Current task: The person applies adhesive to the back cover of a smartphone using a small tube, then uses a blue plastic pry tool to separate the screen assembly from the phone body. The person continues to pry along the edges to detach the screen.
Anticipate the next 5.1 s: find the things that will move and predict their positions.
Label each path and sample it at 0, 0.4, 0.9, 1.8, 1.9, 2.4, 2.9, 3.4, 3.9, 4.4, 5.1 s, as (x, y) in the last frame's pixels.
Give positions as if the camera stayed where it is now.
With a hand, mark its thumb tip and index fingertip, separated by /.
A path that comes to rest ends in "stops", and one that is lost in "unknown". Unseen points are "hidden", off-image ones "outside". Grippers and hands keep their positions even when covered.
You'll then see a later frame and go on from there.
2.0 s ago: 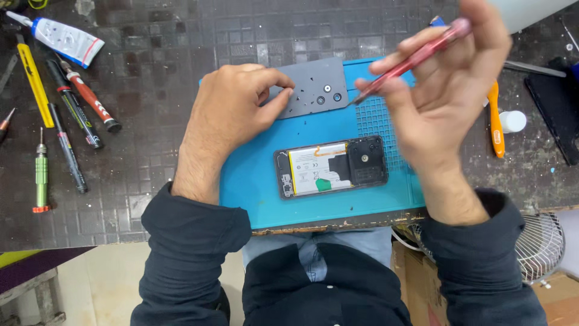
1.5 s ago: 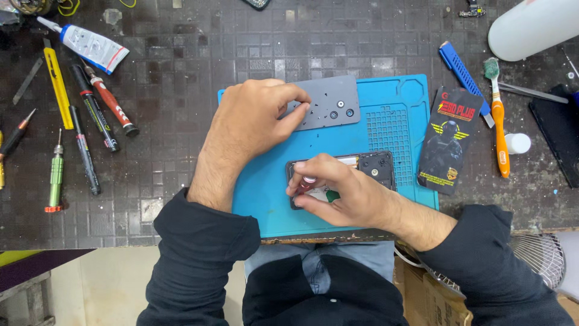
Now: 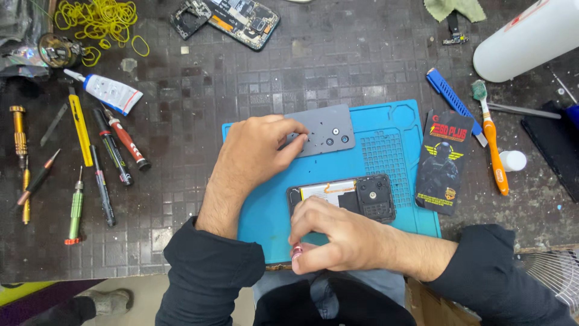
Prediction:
red precision screwdriver: (297, 251) (298, 247) (296, 244) (302, 244) (300, 247) (300, 229) (297, 233) stops
right hand: (298, 260)/(296, 264) (298, 254)/(298, 254) (299, 253)/(295, 250) (303, 249)/(304, 248) (302, 249)/(301, 247) (302, 241)/(299, 234) stops

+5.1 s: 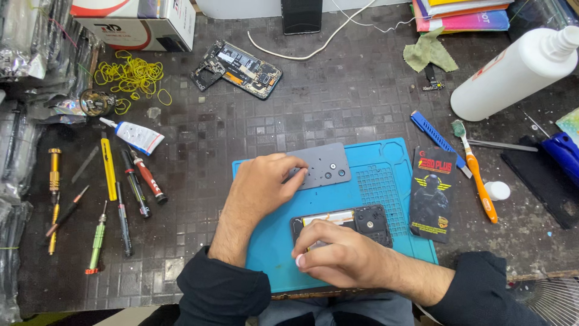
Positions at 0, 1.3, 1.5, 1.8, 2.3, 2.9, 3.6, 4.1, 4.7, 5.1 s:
red precision screwdriver: (300, 260) (302, 271) (298, 274) (298, 270) (305, 263) (373, 170) (372, 172) (323, 231) (309, 251) (309, 252)
left hand: (306, 173)/(305, 168) (305, 173)/(304, 170) (305, 173)/(304, 170) (305, 174)/(303, 170) (306, 174)/(304, 171) (330, 210)/(327, 190) (336, 197)/(334, 183) (318, 174)/(317, 163) stops
right hand: (305, 271)/(301, 259) (301, 279)/(302, 263) (299, 282)/(298, 270) (301, 278)/(298, 267) (305, 267)/(309, 263) (384, 171)/(406, 161) (383, 172)/(405, 163) (325, 239)/(333, 217) (313, 256)/(314, 243) (313, 259)/(313, 246)

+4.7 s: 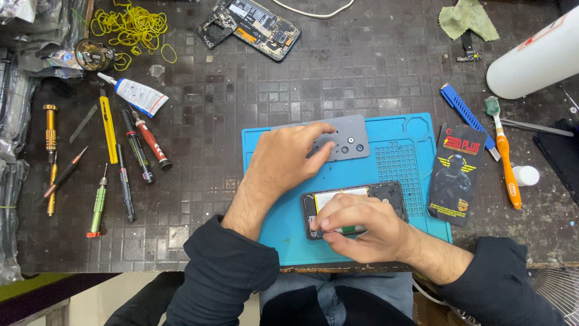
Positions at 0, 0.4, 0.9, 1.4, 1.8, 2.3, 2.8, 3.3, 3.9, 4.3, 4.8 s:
red precision screwdriver: (321, 228) (322, 230) (323, 235) (316, 263) (313, 260) (312, 252) (312, 250) (313, 248) (319, 243) (320, 244) (317, 236)
right hand: (324, 234)/(327, 221) (324, 236)/(326, 224) (325, 243)/(325, 232) (318, 271)/(316, 265) (315, 268)/(315, 266) (312, 269)/(311, 265) (322, 259)/(315, 253) (321, 261)/(315, 248) (324, 250)/(324, 243) (321, 254)/(322, 243) (324, 247)/(321, 237)

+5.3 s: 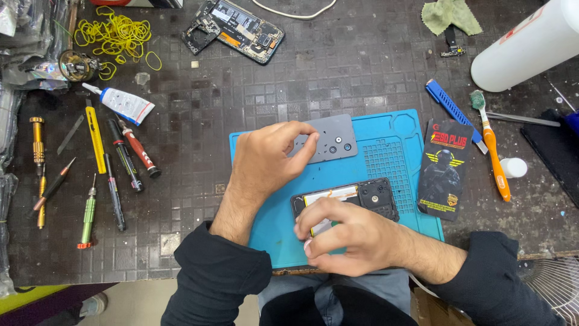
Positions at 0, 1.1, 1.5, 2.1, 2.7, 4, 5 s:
right hand: (316, 255)/(314, 249) (316, 252)/(310, 241) (313, 257)/(307, 243) (315, 251)/(308, 244) (312, 249)/(307, 236) (319, 244)/(315, 235) (310, 245)/(322, 234)

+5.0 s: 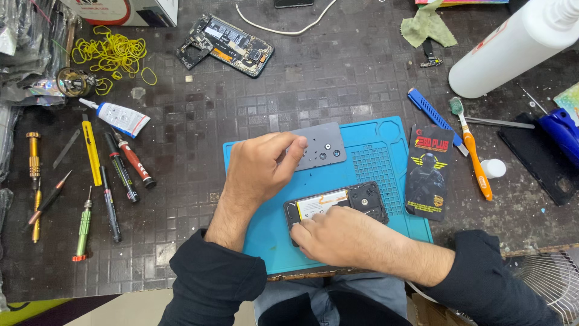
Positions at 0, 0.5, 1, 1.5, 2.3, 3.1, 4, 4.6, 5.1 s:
red precision screwdriver: hidden (325, 175) (328, 144) (336, 146) (347, 142) (348, 143) (367, 126) (435, 91) (419, 175)
left hand: (304, 141)/(298, 142) (302, 140)/(297, 140) (303, 139)/(296, 140) (302, 139)/(296, 141) (300, 140)/(295, 141) (283, 149)/(202, 170) (311, 159)/(296, 156) (318, 163)/(314, 161) (318, 163)/(315, 161)
right hand: (304, 248)/(315, 237) (319, 182)/(325, 174) (321, 149)/(323, 138) (324, 146)/(336, 144) (333, 145)/(341, 140) (332, 143)/(341, 139) (354, 130)/(356, 116) (428, 94)/(425, 79) (414, 179)/(415, 171)

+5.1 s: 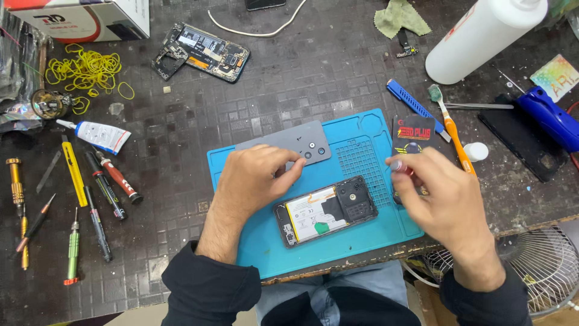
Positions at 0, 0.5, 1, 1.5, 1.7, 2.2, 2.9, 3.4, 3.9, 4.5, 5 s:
red precision screwdriver: (400, 168) (409, 191) (411, 197) (413, 192) (414, 196) (416, 195) (403, 178) (401, 213) (409, 195) (419, 186) (439, 159)
opened smartphone with white battery: (326, 211) (326, 211) (331, 218) (332, 226) (332, 226) (332, 226) (332, 226) (332, 226) (332, 226) (332, 214) (329, 213)
black ESD Plus card: (413, 149) (413, 149) (413, 149) (413, 149) (413, 149) (413, 149) (413, 149) (413, 149) (413, 149) (459, 150) (448, 146)
left hand: (302, 163)/(298, 161) (303, 165)/(297, 159) (323, 255)/(306, 202) (337, 269)/(309, 238) outside/(304, 321) outside (325, 323)/(291, 304) (317, 321)/(287, 310) (344, 265)/(317, 233) (329, 246)/(304, 205) (324, 248)/(304, 201)
right hand: (396, 172)/(396, 164) (402, 194)/(400, 183) (403, 198)/(400, 186) (404, 194)/(402, 182) (404, 195)/(402, 182) (404, 197)/(403, 185) (394, 178)/(392, 165) (391, 210)/(390, 197) (400, 195)/(398, 183) (413, 193)/(418, 172) (446, 176)/(447, 155)

